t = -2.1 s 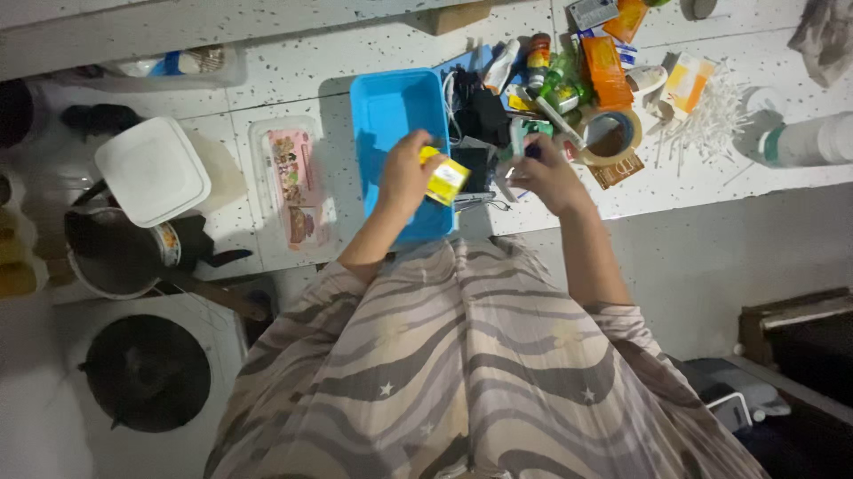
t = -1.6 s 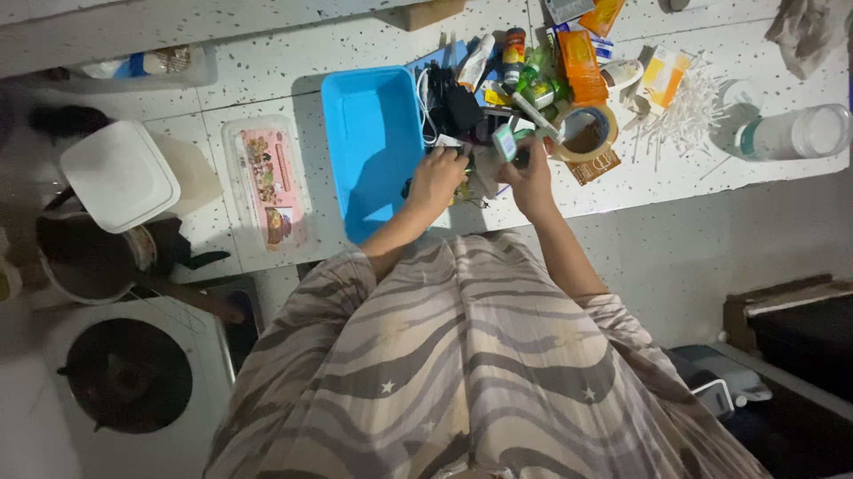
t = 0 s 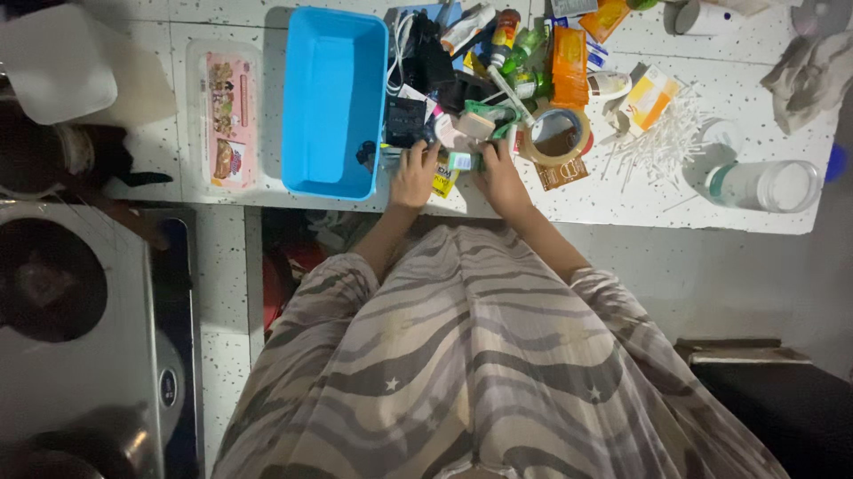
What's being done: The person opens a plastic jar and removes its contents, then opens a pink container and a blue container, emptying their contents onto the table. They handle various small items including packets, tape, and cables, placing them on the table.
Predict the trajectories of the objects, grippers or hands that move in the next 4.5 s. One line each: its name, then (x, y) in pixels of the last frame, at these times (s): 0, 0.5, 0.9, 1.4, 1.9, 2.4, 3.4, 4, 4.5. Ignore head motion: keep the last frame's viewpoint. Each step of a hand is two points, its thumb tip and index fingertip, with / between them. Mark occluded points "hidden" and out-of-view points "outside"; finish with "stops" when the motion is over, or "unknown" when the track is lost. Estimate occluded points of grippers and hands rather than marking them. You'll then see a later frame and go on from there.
yellow packet: (444, 180) (444, 184) (426, 166) (416, 163) (408, 155) stops
small green box with barcode: (461, 161) (463, 175) (452, 182) hidden hidden hidden (424, 155) stops
hair tie with black ornament: (367, 153) (367, 153) (367, 153) (367, 153) (367, 153) (366, 143) (364, 127) (447, 110) (454, 136)
left hand: (433, 164)/(437, 143) (437, 170)/(444, 148) (452, 196)/(457, 172) (448, 199)/(453, 181) (450, 194)/(456, 164) (383, 141)/(376, 110) (384, 135)/(379, 125) (445, 126)/(453, 98) (425, 126)/(426, 98)
right hand: (476, 175)/(480, 146) (482, 187)/(482, 168) (477, 190)/(474, 167) (473, 192)/(471, 166) (458, 195)/(465, 156) (413, 159)/(432, 108) (408, 154)/(405, 132) (462, 139)/(467, 118) (462, 140)/(465, 133)

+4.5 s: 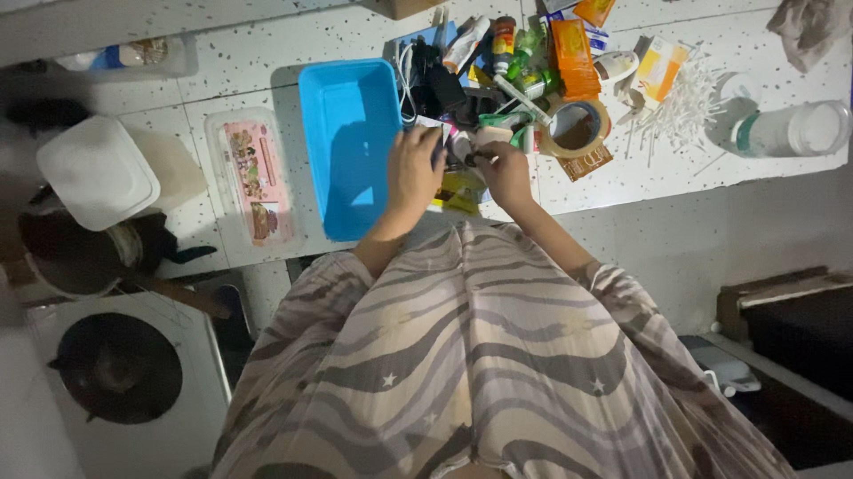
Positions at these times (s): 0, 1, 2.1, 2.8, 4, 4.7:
hair tie with black ornament: (473, 158) (467, 158) hidden hidden (499, 181) (468, 154)
bundled black cable: (425, 75) (421, 45) (457, 134) (423, 135) (392, 118) (441, 115)
left hand: (443, 155)/(440, 129) (422, 85)/(396, 44) (458, 159)/(448, 144) (420, 142)/(410, 127) (423, 115)/(389, 98) (455, 139)/(422, 93)
right hand: (479, 159)/(480, 151) (476, 160)/(480, 154) (474, 179)/(479, 178) (462, 178)/(483, 181) (505, 141)/(507, 147) (501, 117)/(495, 116)

